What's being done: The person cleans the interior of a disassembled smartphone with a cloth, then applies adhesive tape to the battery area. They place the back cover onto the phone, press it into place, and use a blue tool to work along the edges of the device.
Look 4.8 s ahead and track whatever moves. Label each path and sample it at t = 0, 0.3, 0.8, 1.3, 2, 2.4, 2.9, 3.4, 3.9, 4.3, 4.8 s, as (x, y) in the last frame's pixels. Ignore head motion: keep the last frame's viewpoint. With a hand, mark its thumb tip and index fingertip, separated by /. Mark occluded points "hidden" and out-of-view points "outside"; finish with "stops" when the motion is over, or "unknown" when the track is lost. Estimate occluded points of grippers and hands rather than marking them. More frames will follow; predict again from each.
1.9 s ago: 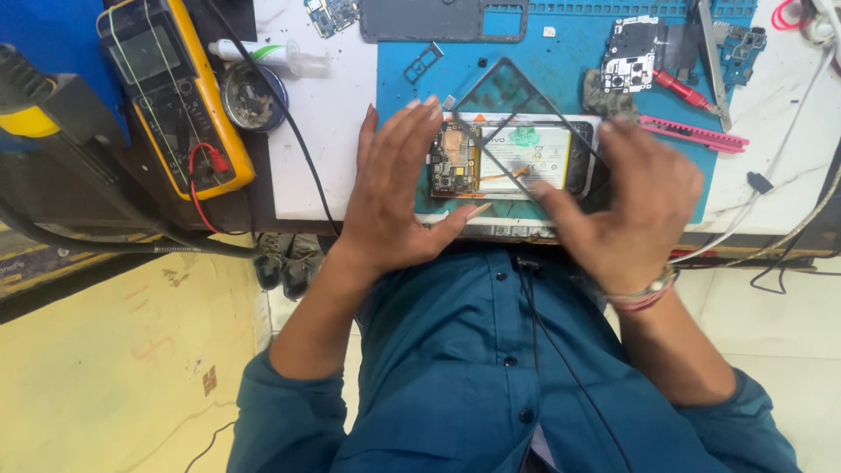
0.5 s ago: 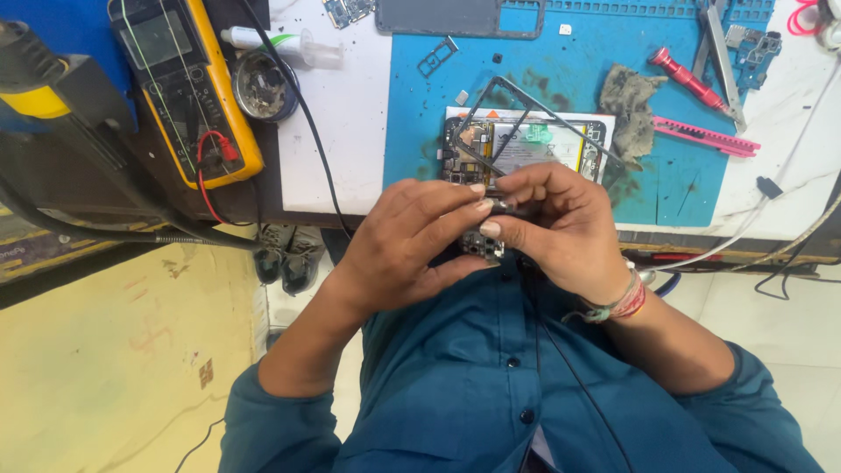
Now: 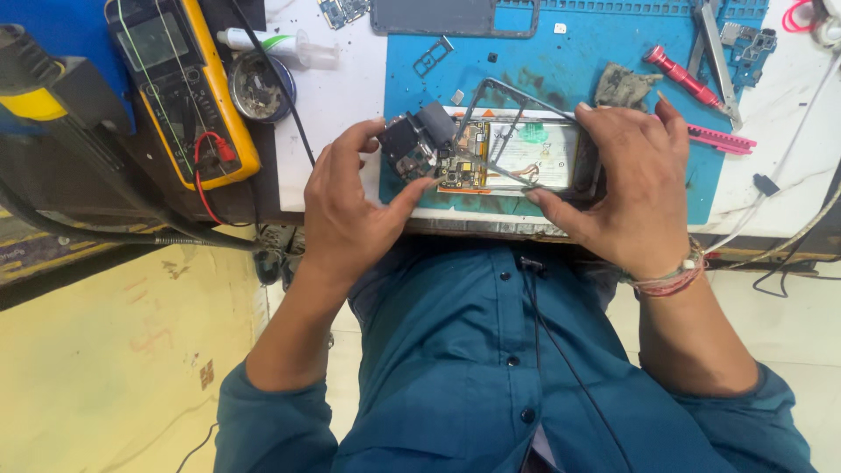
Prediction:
thin grey phone frame: (532, 142) (536, 139) (537, 136) (534, 137) (535, 145) (526, 150) (517, 159) stops
black motherboard cover plate: (414, 142) (413, 133) (400, 113) (402, 125) (463, 134) (471, 149) (466, 154) (461, 157) (466, 157) (465, 157) (462, 171)
left hand: (426, 182)/(374, 122) (424, 169)/(370, 114) (460, 200)/(441, 157) (410, 161)/(368, 102) (459, 182)/(430, 113) (460, 193)/(445, 100) (453, 211)/(426, 93) (458, 199)/(440, 102) (459, 201)/(460, 118) (465, 201)/(462, 120) (470, 216)/(459, 136)
right hand: (534, 196)/(583, 109) (535, 192)/(591, 121) (536, 187)/(592, 124) (534, 188)/(590, 126) (534, 199)/(590, 136) (530, 202)/(578, 138) (537, 198)/(552, 125) (530, 198)/(538, 118) (558, 203)/(574, 120) (538, 200)/(547, 124) (527, 215)/(562, 124)

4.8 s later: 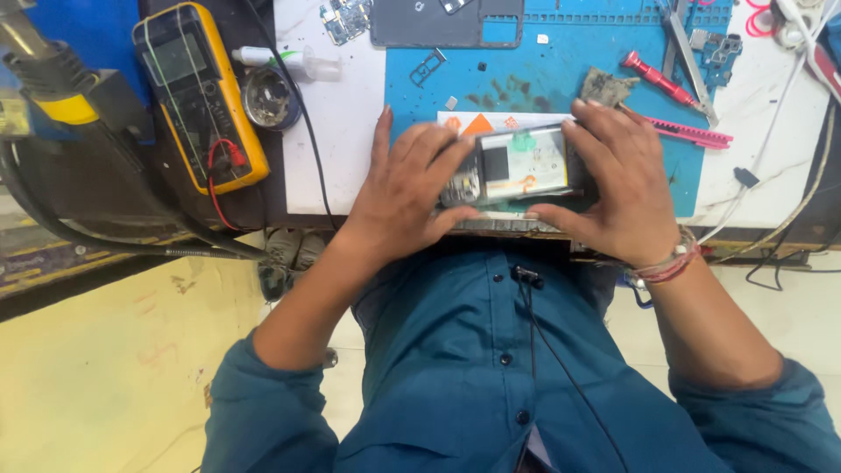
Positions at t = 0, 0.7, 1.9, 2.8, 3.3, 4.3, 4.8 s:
opened smartphone with white battery: (515, 166) (523, 160) (546, 180) (491, 173) (508, 167) (544, 168) (479, 137)
thin grey phone frame: (515, 166) (523, 161) (546, 180) (491, 173) (508, 167) (545, 160) hidden
left hand: (474, 218)/(463, 140) (466, 170)/(486, 150) (513, 179)/(537, 155) (458, 183)/(460, 160) (445, 185)/(452, 166) (506, 194)/(520, 173) (463, 152)/(479, 123)
right hand: (530, 216)/(562, 128) (572, 166)/(568, 144) (561, 175)/(574, 144) (546, 179)/(540, 147) (547, 185)/(556, 152) (559, 188)/(581, 131) (507, 195)/(509, 167)

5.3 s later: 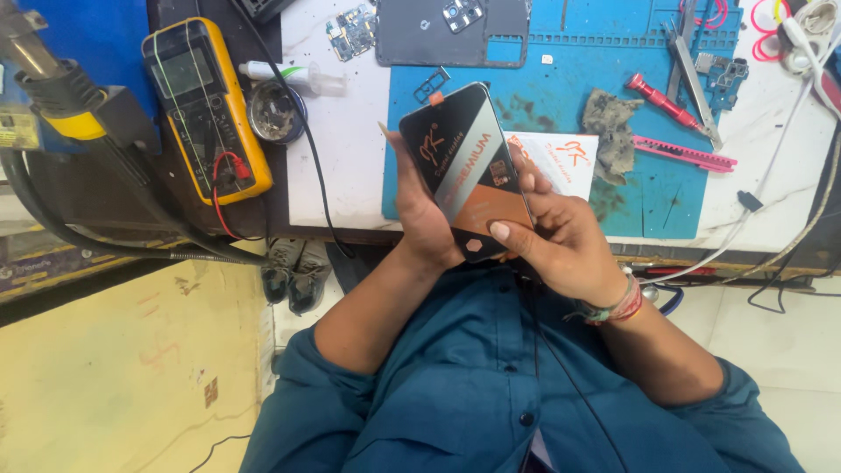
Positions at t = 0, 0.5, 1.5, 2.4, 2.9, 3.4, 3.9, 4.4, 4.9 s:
opened smartphone with white battery: (467, 171) (465, 154) (469, 158) (468, 155) (467, 156) (476, 156) (482, 153) (509, 169) (513, 165)
left hand: (381, 131)/(504, 144) (385, 117)/(498, 122) (390, 121)/(503, 134) (387, 120)/(503, 135) (390, 119)/(504, 132) (396, 114)/(506, 115) (462, 146)/(466, 106) (479, 223)/(441, 121) (485, 213)/(474, 117)
right hand: (500, 230)/(483, 213) (501, 222)/(488, 203) (499, 228)/(492, 200) (494, 243)/(493, 203) (503, 248)/(498, 205) (502, 243)/(494, 207) (518, 218)/(509, 198) (570, 185)/(547, 160) (561, 202)/(576, 171)

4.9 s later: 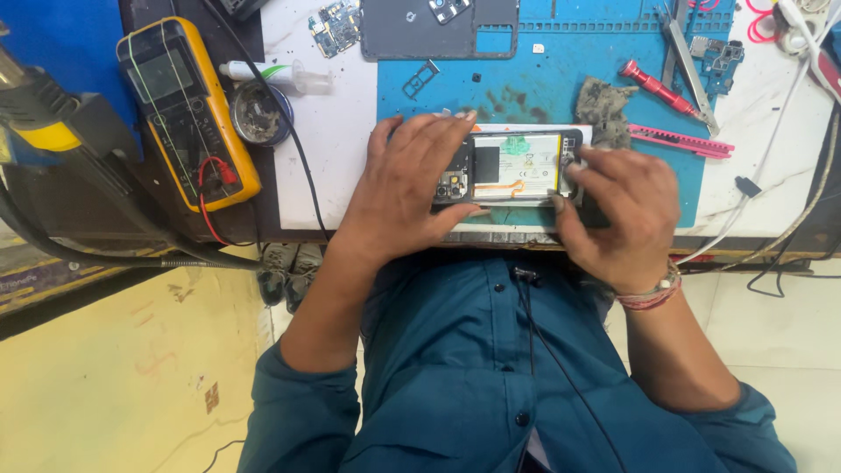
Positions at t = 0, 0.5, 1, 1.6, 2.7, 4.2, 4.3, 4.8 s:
opened smartphone with white battery: (506, 166) (508, 156) (516, 156) (523, 152) (519, 152) (532, 142) stops
thin grey phone frame: (506, 166) (508, 156) (516, 156) (523, 152) (519, 152) (532, 142) stops
black motherboard cover plate: (459, 169) (469, 193) (483, 186) (488, 195) (502, 199) (506, 176) stops
white and orange flat box: (513, 131) (515, 156) (519, 156) (529, 154) (510, 146) (529, 146) stops
pink utility knife: (681, 141) (681, 141) (681, 141) (655, 124) hidden (503, 208) (502, 207) (484, 194)
left hand: (479, 214)/(465, 117) (502, 211)/(456, 140) (515, 207)/(477, 133) (484, 241)/(464, 161) (517, 242)/(489, 138) (498, 216)/(495, 184) (490, 207)/(493, 194) (462, 185)/(457, 191)
right hand: (555, 201)/(569, 170) (541, 182)/(573, 141) (565, 175)/(589, 141) (645, 139)/(652, 125) (547, 91)/(527, 82) (520, 210)/(524, 193) (512, 214)/(517, 196) (520, 214)/(508, 197)

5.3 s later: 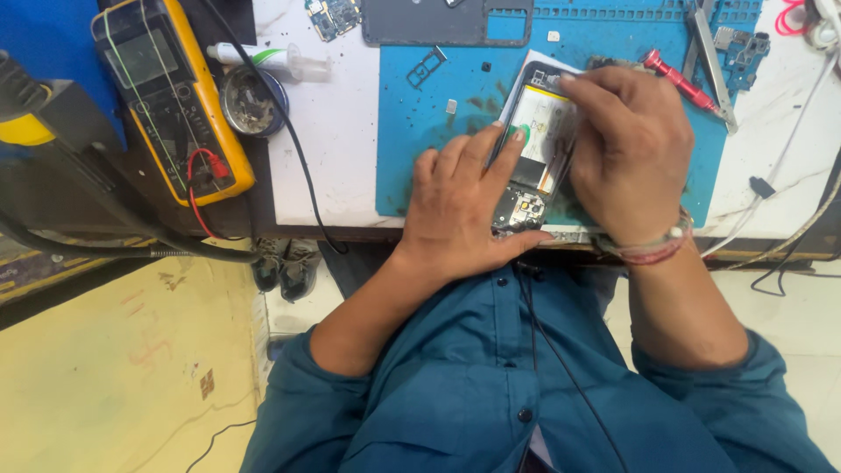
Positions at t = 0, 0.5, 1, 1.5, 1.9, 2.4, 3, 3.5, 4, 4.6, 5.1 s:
opened smartphone with white battery: (540, 145) (533, 144) (533, 144) (534, 140) (533, 140) (553, 111) (568, 104) stops
thin grey phone frame: (540, 145) (533, 144) (533, 144) (534, 140) (533, 140) (553, 111) (568, 104) stops
black motherboard cover plate: (522, 205) (522, 203) (522, 202) (523, 200) (522, 199) (519, 175) (513, 164) stops
white and orange flat box: (534, 142) (525, 137) (526, 135) (525, 134) (524, 133) (522, 209) (512, 202) stops
pink utility knife: (556, 187) (607, 163) (669, 134) (672, 129) (664, 132) (668, 151) (660, 173) (663, 176) (671, 165) (665, 174) (671, 169)
left hand: (550, 243)/(515, 134) (548, 241)/(516, 138) (548, 236)/(517, 136) (546, 235)/(517, 136) (548, 236)/(513, 136) (549, 247)/(489, 115) (539, 212)/(485, 110) (539, 212)/(494, 112) (541, 215)/(498, 120) stops
right hand: (587, 113)/(571, 87) (558, 94)/(546, 80) (548, 116)/(538, 109) (551, 100)/(543, 94) (546, 113)/(536, 104) (548, 130)/(536, 117) (539, 142)/(535, 132) (550, 138)/(539, 126) (554, 129)/(545, 118) (548, 139)/(540, 124) (547, 138)/(540, 125)

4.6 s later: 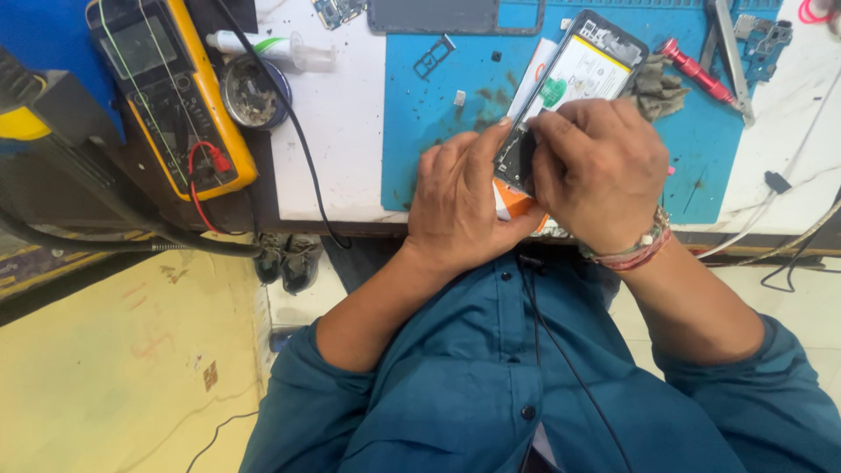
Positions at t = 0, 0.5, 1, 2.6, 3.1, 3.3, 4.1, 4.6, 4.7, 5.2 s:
opened smartphone with white battery: (570, 97) (574, 97) (576, 98) (591, 120) (585, 135) (584, 129) (576, 129) (576, 129) (576, 129) (555, 120)
thin grey phone frame: (570, 97) (574, 97) (576, 98) (591, 120) (585, 135) (584, 129) (576, 129) (576, 129) (576, 129) (555, 120)
black motherboard cover plate: (516, 160) (520, 162) (518, 164) (542, 168) (533, 177) (535, 173) (573, 179) (573, 179) (573, 179) (560, 155)
white and orange flat box: (514, 198) (515, 200) (511, 202) (514, 202) (510, 205) (513, 203) (521, 141) (523, 164) (525, 162) (531, 182)
pink utility knife: (670, 171) (676, 166) (672, 163) (657, 130) (701, 142) stops
blue bottle with needle tip: hidden hidden hidden hidden hidden hidden (631, 209) (623, 172) (611, 187) (589, 175)
left hand: (543, 210)/(501, 119) (544, 213)/(501, 122) (543, 212)/(500, 123) (545, 215)/(496, 125) (539, 221)/(485, 128) (539, 224)/(486, 129) (526, 229)/(509, 184) (544, 249)/(544, 213) (539, 224)/(528, 173) (546, 214)/(519, 141)
right hand: (551, 136)/(543, 121) (550, 134)/(543, 122) (550, 134)/(542, 121) (696, 138)/(685, 121) outside outside (605, 231)/(631, 187) (593, 189)/(641, 141) (585, 198)/(630, 153) (570, 192)/(601, 152)

